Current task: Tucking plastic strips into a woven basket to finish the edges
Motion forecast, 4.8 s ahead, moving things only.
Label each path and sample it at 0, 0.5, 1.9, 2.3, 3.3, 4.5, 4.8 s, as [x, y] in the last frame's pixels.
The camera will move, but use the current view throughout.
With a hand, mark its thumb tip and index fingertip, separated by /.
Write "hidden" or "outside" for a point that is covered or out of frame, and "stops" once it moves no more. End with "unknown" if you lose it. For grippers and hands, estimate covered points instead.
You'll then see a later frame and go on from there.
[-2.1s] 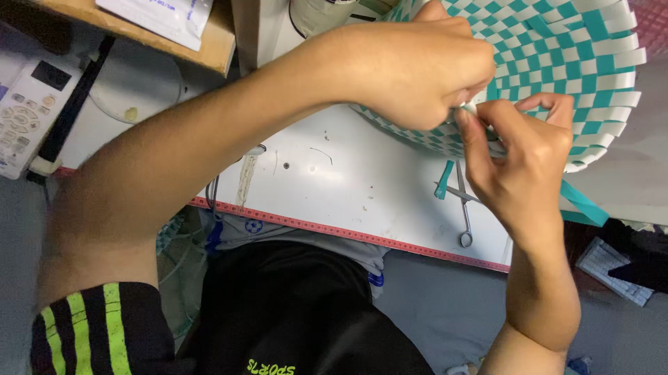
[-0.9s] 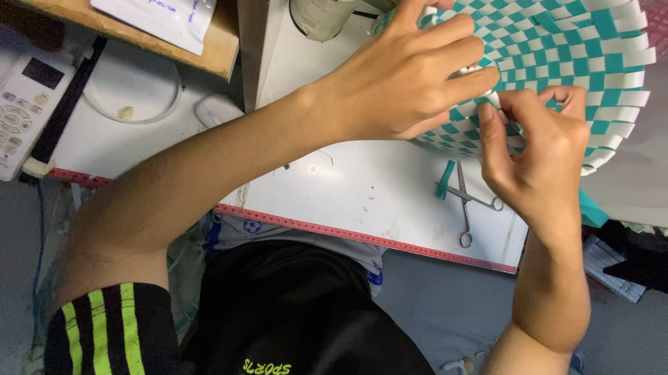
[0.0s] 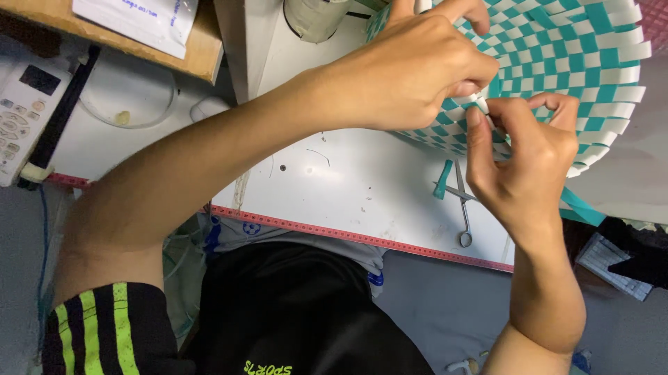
left hand: [437, 79]/[442, 99] [441, 84]/[439, 105] [464, 110]/[446, 102] [462, 118]/[447, 102] [455, 86]/[437, 103] [416, 63]/[452, 84] [421, 70]/[451, 91]
right hand: [479, 109]/[480, 119] [470, 108]/[482, 131] [471, 111]/[471, 128] [475, 119]/[473, 138] [457, 116]/[477, 138] [474, 102]/[477, 114] [467, 104]/[487, 123]

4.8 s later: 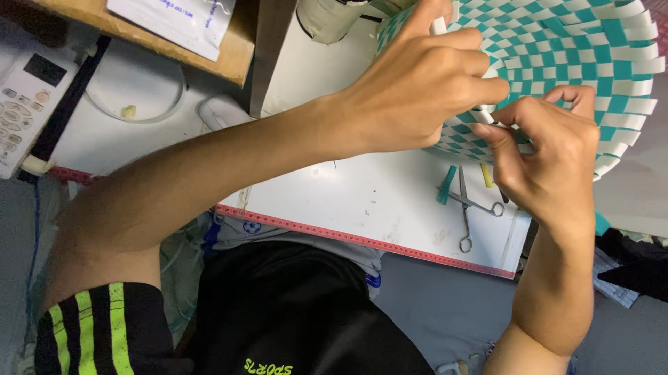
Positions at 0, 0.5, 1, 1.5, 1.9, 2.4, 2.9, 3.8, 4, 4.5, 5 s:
left hand: [438, 79]/[468, 102] [447, 79]/[476, 92] [446, 74]/[479, 98] [449, 78]/[476, 114] [454, 76]/[481, 110] [439, 85]/[467, 110] [438, 90]/[458, 112] [451, 86]/[480, 99] [421, 81]/[468, 104] [423, 80]/[541, 53] [437, 80]/[547, 29]
right hand: [481, 115]/[499, 134] [485, 114]/[496, 123] [508, 107]/[509, 126] [503, 108]/[508, 131] [495, 113]/[496, 127] [492, 110]/[494, 126] [474, 120]/[515, 132] [486, 108]/[508, 136] [471, 102]/[496, 128] [479, 102]/[478, 110] [468, 98]/[475, 112]

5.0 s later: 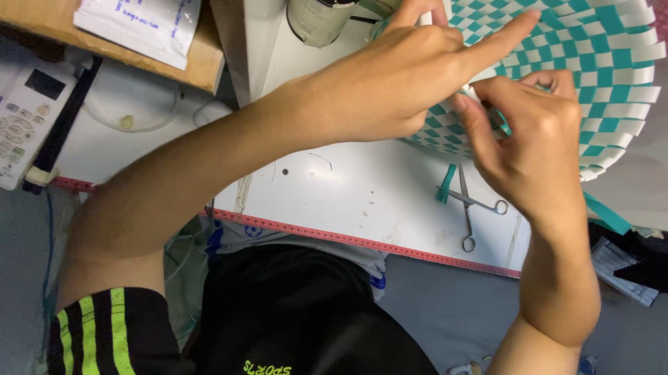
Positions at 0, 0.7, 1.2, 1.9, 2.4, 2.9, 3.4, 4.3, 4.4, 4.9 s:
left hand: [426, 77]/[532, 20] [415, 76]/[524, 40] [420, 67]/[514, 38] [426, 78]/[514, 46] [466, 67]/[467, 69] [467, 56]/[473, 56] [468, 60]/[462, 73] [460, 69]/[471, 78] [457, 69]/[472, 82] [464, 67]/[440, 84]
right hand: [457, 95]/[465, 108] [472, 99]/[466, 103] [474, 98]/[477, 114] [459, 94]/[484, 130] [476, 104]/[478, 109] [481, 84]/[494, 111] [473, 83]/[494, 113] [472, 101]/[477, 112] [467, 99]/[481, 123] [456, 103]/[495, 129]

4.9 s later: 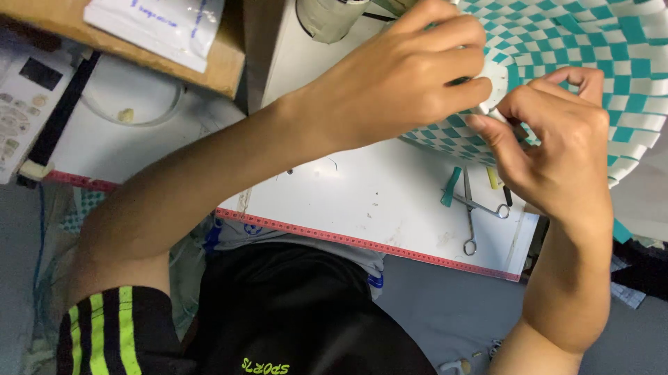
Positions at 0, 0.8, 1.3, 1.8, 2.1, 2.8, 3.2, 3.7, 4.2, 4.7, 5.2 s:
left hand: [484, 74]/[457, 91] [446, 73]/[447, 102] [469, 67]/[458, 97] [457, 72]/[459, 107] [452, 57]/[440, 106] [462, 48]/[460, 73] [463, 59]/[452, 74] [464, 80]/[440, 88] [450, 65]/[462, 78] [454, 62]/[465, 81] [457, 70]/[460, 87]
right hand: [470, 109]/[509, 138] [466, 116]/[506, 136] [486, 107]/[494, 112] [486, 107]/[502, 128] [468, 114]/[515, 137] [462, 100]/[488, 117] [485, 94]/[481, 113] [482, 88]/[502, 133] [477, 94]/[506, 135] [487, 101]/[490, 112] [483, 95]/[496, 124]

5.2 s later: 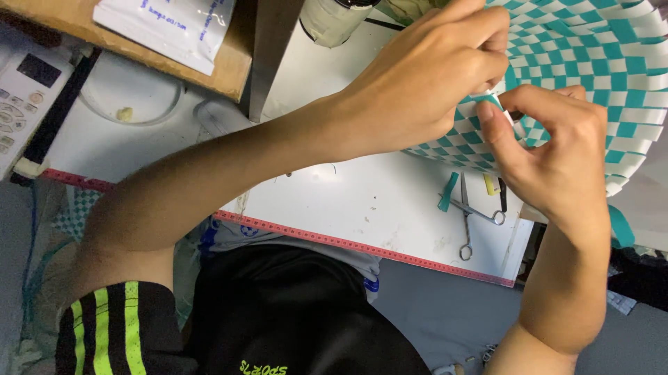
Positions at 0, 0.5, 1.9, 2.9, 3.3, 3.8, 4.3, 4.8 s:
teal and white woven basket: [539, 75] [532, 72] [529, 71] [525, 74] [523, 74] stops
left hand: [459, 78]/[462, 95] [448, 76]/[462, 94] [442, 76]/[451, 103] [461, 49]/[455, 83] [472, 68]/[459, 84] [452, 70]/[449, 94] [437, 73]/[456, 112] [436, 84]/[455, 119]
right hand: [484, 103]/[496, 131] [492, 100]/[495, 136] [482, 114]/[490, 127] [483, 109]/[504, 130] [478, 110]/[508, 138] [473, 109]/[500, 131] [484, 118]/[494, 140] [481, 112]/[479, 130]

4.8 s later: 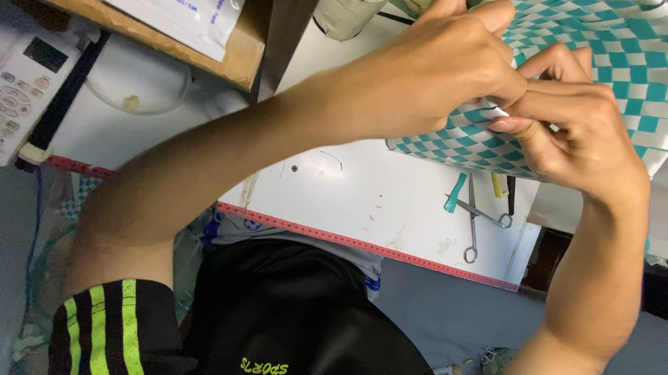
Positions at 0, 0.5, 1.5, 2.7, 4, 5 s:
teal and white woven basket: [539, 73] [539, 71] [557, 80] [564, 80] [572, 83] [578, 84]
left hand: [450, 81]/[469, 118] [447, 81]/[464, 115] [475, 87]/[463, 116] [440, 86]/[456, 112] [479, 109]/[481, 113] [468, 100]/[490, 108]
right hand: [496, 112]/[492, 131] [499, 121]/[498, 132] [502, 113]/[505, 139] [487, 123]/[524, 159] [492, 138]/[517, 148] [490, 131]/[515, 139]

